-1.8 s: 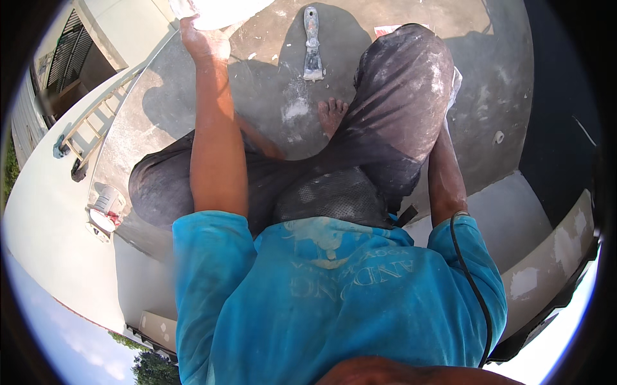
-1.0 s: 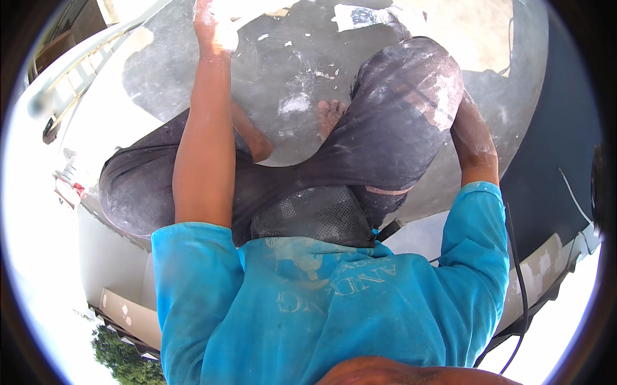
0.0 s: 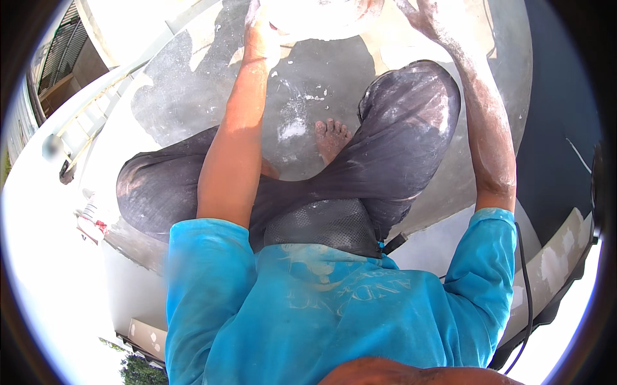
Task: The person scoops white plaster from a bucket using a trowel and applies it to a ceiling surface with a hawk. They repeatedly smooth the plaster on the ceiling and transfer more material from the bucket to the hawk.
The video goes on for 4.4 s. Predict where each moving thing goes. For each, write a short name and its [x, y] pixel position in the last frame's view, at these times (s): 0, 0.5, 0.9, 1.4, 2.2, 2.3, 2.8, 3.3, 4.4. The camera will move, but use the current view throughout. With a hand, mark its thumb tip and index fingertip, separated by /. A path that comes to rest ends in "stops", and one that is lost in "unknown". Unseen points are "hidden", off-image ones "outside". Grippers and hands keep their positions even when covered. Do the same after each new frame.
white plaster bucket: [318, 12] outside outside outside outside outside outside [497, 19] [506, 126]
metal putty knife: [376, 15] [397, 8] outside [364, 15] [368, 3] [351, 2] outside [531, 76] [516, 155]
left hand: [246, 10]/outside outside outside outside outside outside outside outside [510, 107]/[488, 91]
right hand: outside [404, 14]/outside [374, 9]/outside [440, 26]/[433, 18] [379, 178]/[392, 162] [396, 169]/[411, 160] [436, 162]/[445, 175] [437, 166]/[447, 180] [494, 154]/[499, 170]

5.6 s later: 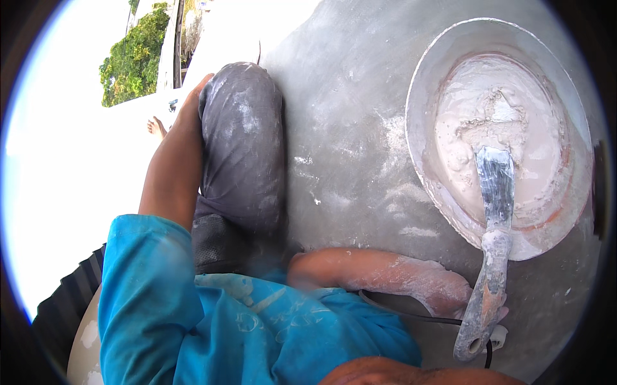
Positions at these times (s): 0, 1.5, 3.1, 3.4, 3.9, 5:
wide red plastic scraper: hidden [152, 22] outside outside [502, 369] [466, 375]
left hand: [218, 76]/[209, 74] [117, 46]/[125, 37] unknown
right hand: [525, 300]/[530, 307] [493, 331]/[508, 316] unknown

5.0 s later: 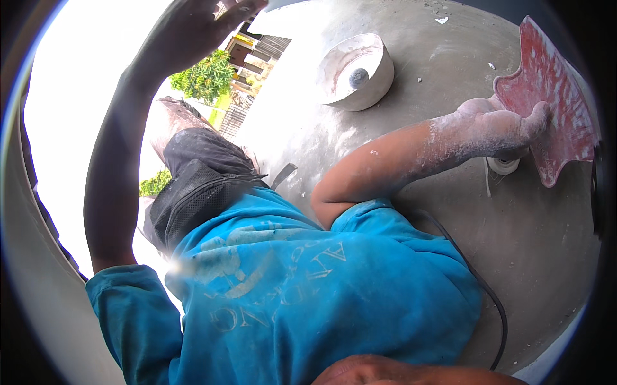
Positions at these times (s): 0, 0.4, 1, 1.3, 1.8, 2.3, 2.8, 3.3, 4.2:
metal putty knife: [359, 78] [335, 71] [314, 67] [314, 77] [330, 70] [357, 70] [356, 62] [306, 25] outside
wide red plastic scraper: [548, 104] [556, 91] [566, 83] [570, 89] [567, 83] [568, 82] [568, 81] [536, 39] outside
left hand: [250, 7]/outside [354, 74]/[365, 66] [299, 73]/[304, 61] [305, 85]/[302, 70] [314, 80]/[322, 61] [339, 79]/[350, 61] [344, 74]/[354, 57] [292, 42]/[298, 41] outside
right hand: [539, 96]/[547, 99] [551, 97]/[564, 104] [558, 84]/[573, 98] [565, 95]/[580, 113] [568, 97]/[574, 93] [569, 94]/[571, 81] [558, 91]/[580, 115] [534, 61]/[558, 67] outside

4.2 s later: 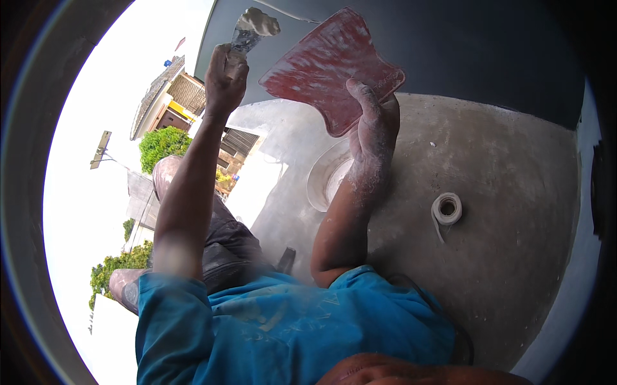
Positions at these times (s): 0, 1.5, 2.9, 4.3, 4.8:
metal putty knife: [240, 46] [171, 84] [219, 130] [264, 133] [248, 127]
wide red plastic scraper: [330, 71] [220, 93] [246, 64] [288, 42] [292, 39]
left hand: [243, 64]/[235, 51] [165, 102]/[165, 81] [208, 126]/[215, 146] [260, 144]/[265, 151] [245, 133]/[249, 137]
right hand: [355, 81]/[355, 70] [243, 94]/[248, 65] [277, 72]/[250, 63] [307, 45]/[292, 54] [312, 49]/[298, 54]

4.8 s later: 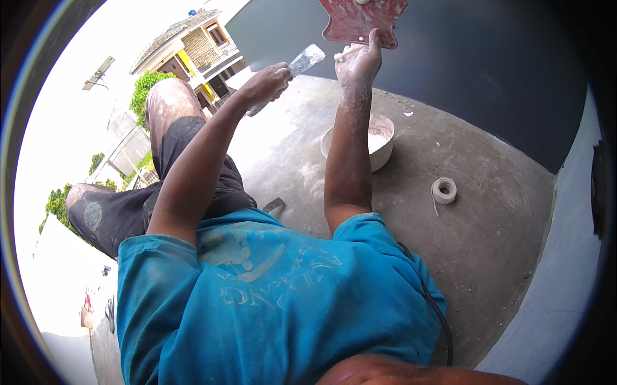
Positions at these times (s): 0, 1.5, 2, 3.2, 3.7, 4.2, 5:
metal putty knife: [290, 70] [300, 65] [298, 67] [235, 28] [237, 30] [234, 27] [209, 15]
wide red plastic scraper: [362, 18] [310, 20] [299, 29] [295, 35] [288, 31] stops
left hand: [286, 74]/[286, 80] [291, 73]/[297, 66] [288, 74]/[293, 68] [237, 39]/[239, 33] [234, 44]/[243, 22] [226, 43]/[234, 22] [216, 23]/[211, 5]
right hand: [378, 31]/[357, 32] [332, 25]/[325, 21] [325, 29]/[318, 25] [326, 34]/[320, 30] [314, 29]/[308, 21] [312, 29]/[308, 19] [315, 32]/[312, 27]

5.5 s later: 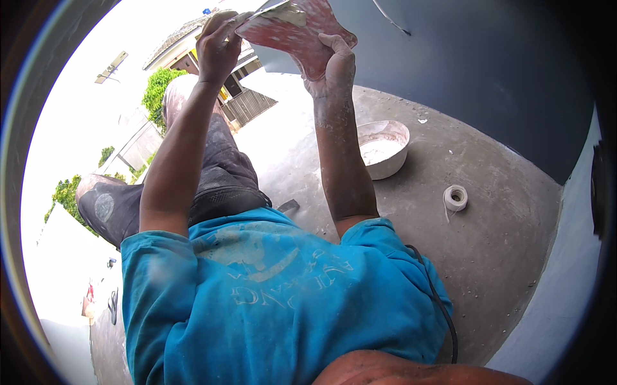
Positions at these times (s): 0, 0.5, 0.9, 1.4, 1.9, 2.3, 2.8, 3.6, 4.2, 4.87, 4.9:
metal putty knife: [246, 19] [246, 19] [282, 75] [281, 160] [293, 164] [296, 164] [300, 166] [290, 84] [244, 13] [196, 44] [194, 45]
wide red plastic scraper: [297, 34] [303, 34] [383, 52] hidden hidden hidden hidden [434, 73] [299, 22] [311, 2] outside
left hand: [240, 28]/[243, 14] [241, 31]/[246, 16] [276, 80]/[284, 69] [279, 158]/[285, 159] [283, 160]/[294, 163] [285, 161]/[295, 165] [289, 166]/[297, 167] [289, 86]/[286, 78] [259, 23]/[245, 9] [196, 38]/[195, 28] [192, 42]/[192, 32]
right hand: [324, 34]/[318, 22] [330, 35]/[329, 22] [398, 47]/[400, 27] [438, 82]/[441, 70] [440, 87]/[444, 76] [443, 90]/[446, 78] [447, 89]/[450, 77] [441, 75]/[440, 64] [330, 31]/[327, 13] [351, 14]/outside [362, 10]/outside

